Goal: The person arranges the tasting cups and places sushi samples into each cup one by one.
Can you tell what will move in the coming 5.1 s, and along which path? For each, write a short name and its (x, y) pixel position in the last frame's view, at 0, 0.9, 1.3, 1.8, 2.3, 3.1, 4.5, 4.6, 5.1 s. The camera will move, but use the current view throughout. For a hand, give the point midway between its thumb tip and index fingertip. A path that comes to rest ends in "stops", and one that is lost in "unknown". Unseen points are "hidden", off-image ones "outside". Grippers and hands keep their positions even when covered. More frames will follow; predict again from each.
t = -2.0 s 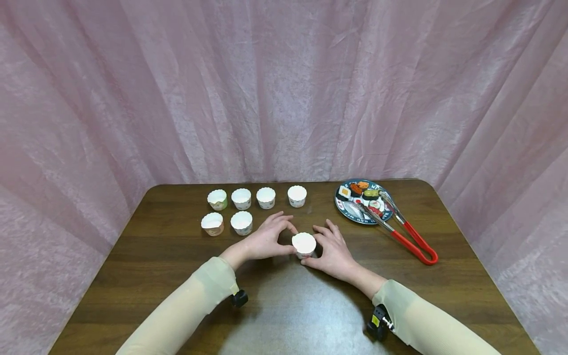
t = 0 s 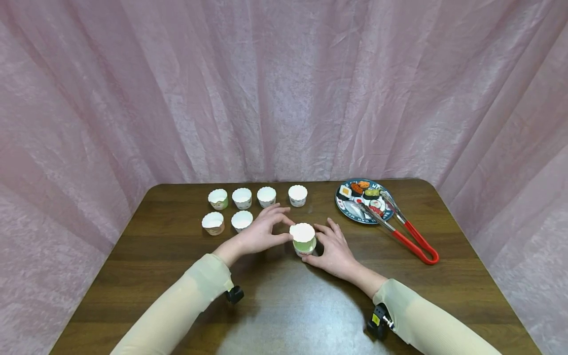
green paper cup: (303, 236) (280, 216) (275, 219) stops
white patterned paper cup: (304, 250) (304, 244) (304, 244) (304, 244) (304, 244) (309, 234) (303, 216) stops
left hand: (290, 231) (270, 214) (265, 216) (262, 220) (262, 213) (252, 219) (239, 263) stops
right hand: (304, 247) (304, 249) (304, 249) (304, 249) (304, 249) (308, 240) (304, 221) (304, 222) unknown

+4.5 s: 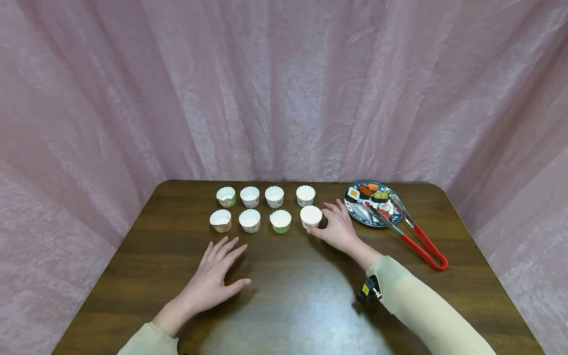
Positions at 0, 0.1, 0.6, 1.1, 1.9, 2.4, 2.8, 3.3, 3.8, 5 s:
left hand: (246, 262) (245, 262) (246, 265) (247, 266) (248, 266) (251, 261) (261, 257) (292, 258) (311, 267) (305, 265)

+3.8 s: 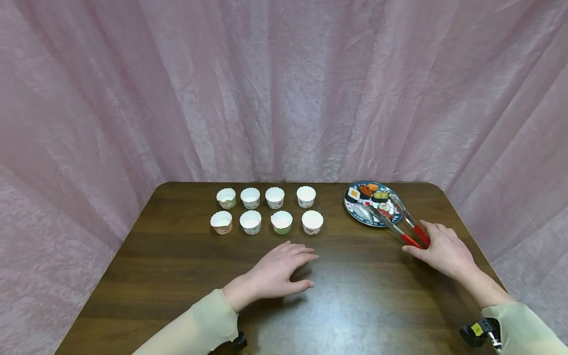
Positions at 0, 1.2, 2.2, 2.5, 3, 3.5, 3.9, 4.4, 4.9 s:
red-handled metal tongs: (409, 231) (409, 228) (424, 221) (418, 223) (420, 217) (422, 215) (421, 215) (421, 218) (414, 217)
left hand: (313, 268) (307, 265) (216, 191) (212, 189) (220, 193) (224, 198) stops
right hand: (408, 233) (407, 234) (433, 229) (432, 232) (435, 229) (439, 230) (438, 231) (435, 230) (428, 229)

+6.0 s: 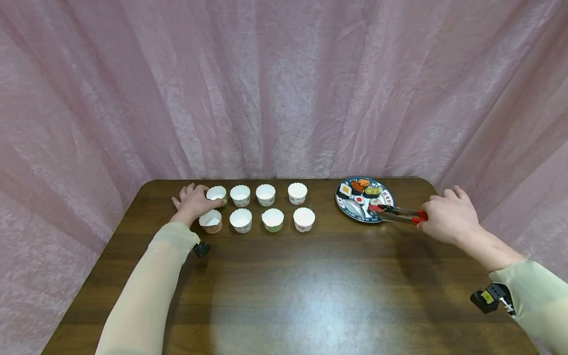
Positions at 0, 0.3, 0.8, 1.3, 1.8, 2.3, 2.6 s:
red-handled metal tongs: (412, 215) (412, 214) (415, 213) (416, 206) (401, 191) (360, 178) (338, 174)
red-topped sushi: (375, 209) (376, 209) (376, 207) (374, 201) (359, 187) (321, 178) (300, 175)
right hand: (421, 223) (421, 221) (422, 216) (423, 209) (408, 192) (368, 178) (346, 173)

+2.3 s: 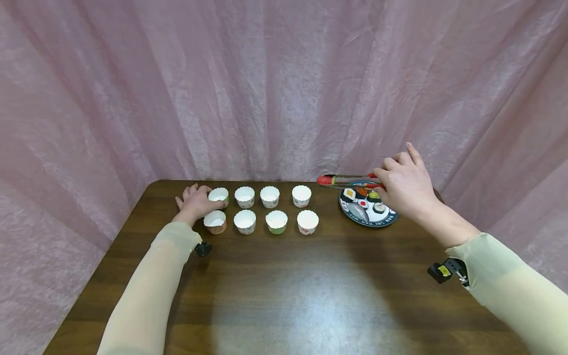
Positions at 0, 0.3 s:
red-handled metal tongs: (365, 181) (342, 177)
red-topped sushi: (326, 180) (305, 178)
right hand: (372, 181) (351, 176)

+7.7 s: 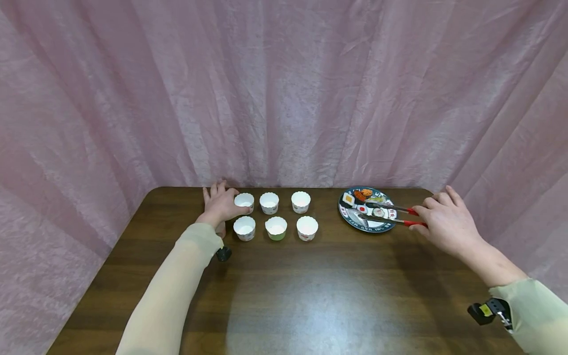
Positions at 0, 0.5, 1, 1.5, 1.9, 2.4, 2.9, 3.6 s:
red-handled metal tongs: (406, 216) (402, 220) (398, 221) (395, 221) (394, 220) (396, 217) (397, 205) (373, 183)
silver fish sushi: (357, 218) (356, 217) (356, 216) (356, 216) (356, 216) (357, 214) (354, 201) (333, 183)
right hand: (409, 219) (403, 223) (399, 226) (397, 227) (398, 224) (402, 219) (402, 205) (380, 183)

